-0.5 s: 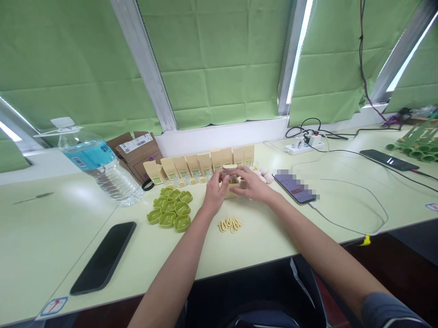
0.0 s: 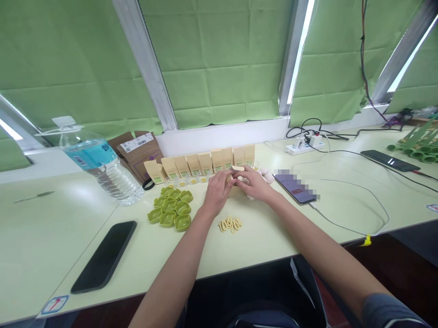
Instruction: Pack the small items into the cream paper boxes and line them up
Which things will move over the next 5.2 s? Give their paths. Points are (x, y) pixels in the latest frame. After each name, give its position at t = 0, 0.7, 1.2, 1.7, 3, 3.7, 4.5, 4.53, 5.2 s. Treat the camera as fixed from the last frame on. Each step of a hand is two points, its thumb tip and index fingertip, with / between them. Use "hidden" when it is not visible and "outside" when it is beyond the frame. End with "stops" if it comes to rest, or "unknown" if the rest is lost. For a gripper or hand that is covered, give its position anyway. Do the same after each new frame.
cream paper box: (233, 181) (236, 181) (233, 184) (232, 179) (230, 179) (232, 178) (231, 176) (231, 176) (221, 174)
small green plastic cup: hidden hidden (238, 173) (245, 166) hidden (240, 184) (240, 184) (240, 184) hidden
left hand: (235, 181)/(235, 174) (241, 187)/(239, 176) (239, 187)/(231, 176) (235, 184)/(233, 174) (234, 182)/(231, 175) (232, 181)/(232, 175) (231, 183)/(230, 176) (231, 183)/(230, 176) (226, 182)/(221, 170)
right hand: (235, 180)/(232, 182) (239, 176)/(235, 177) (245, 166)/(243, 169) (252, 160)/(252, 162) (233, 182)/(230, 184) (233, 183)/(233, 182) (235, 183)/(236, 182) (235, 183)/(236, 182) (243, 172)/(242, 173)

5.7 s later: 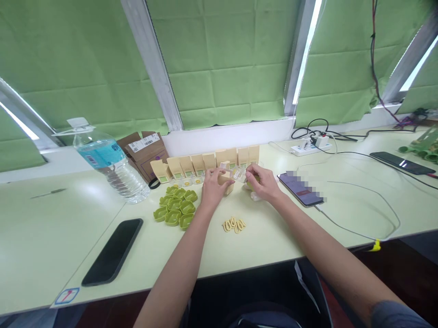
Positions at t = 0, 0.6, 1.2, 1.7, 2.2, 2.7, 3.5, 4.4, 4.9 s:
cream paper box: (226, 179) (236, 185) (238, 184) (232, 157) (273, 145) (267, 154) stops
clear plastic piece: (240, 174) (241, 176) (244, 174) (240, 184) hidden hidden (237, 179) (165, 176) (166, 179)
left hand: (233, 180)/(225, 174) (229, 179)/(229, 167) (230, 179)/(229, 176) (228, 153)/(222, 152) (268, 143)/(268, 142) (262, 151)/(260, 151) (243, 173)/(242, 172) (171, 177)/(167, 179) (170, 185)/(167, 186)
right hand: (247, 174)/(248, 178) (246, 174)/(247, 178) (248, 172)/(250, 176) (245, 184)/(247, 187) (241, 194)/(247, 195) (244, 192)/(250, 193) (240, 183)/(244, 185) (241, 183)/(242, 189) (240, 183)/(241, 189)

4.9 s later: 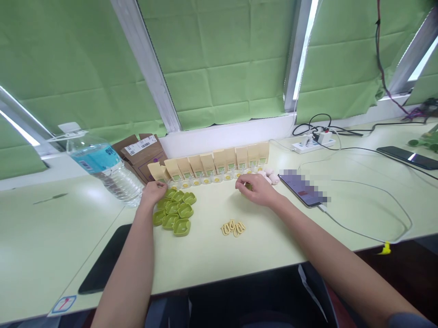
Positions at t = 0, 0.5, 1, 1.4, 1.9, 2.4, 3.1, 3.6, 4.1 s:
small green plastic cup: (248, 186) (246, 189) (244, 193) (239, 192) (227, 184) (226, 183) (225, 186) (224, 188) hidden
left hand: (168, 188)/(166, 188) (172, 174)/(172, 169) (252, 202)/(250, 187) (246, 201)/(241, 185) (233, 188)/(230, 178) (229, 184)/(225, 175) (229, 184)/(230, 180) (229, 186)/(231, 180) (228, 187)/(232, 182)
right hand: (238, 185)/(239, 191) (236, 182)/(233, 177) (242, 175)/(235, 167) (238, 177)/(235, 165) (229, 187)/(227, 181) (230, 191)/(229, 182) (228, 192)/(226, 181) (230, 190)/(225, 185) (233, 192)/(228, 188)

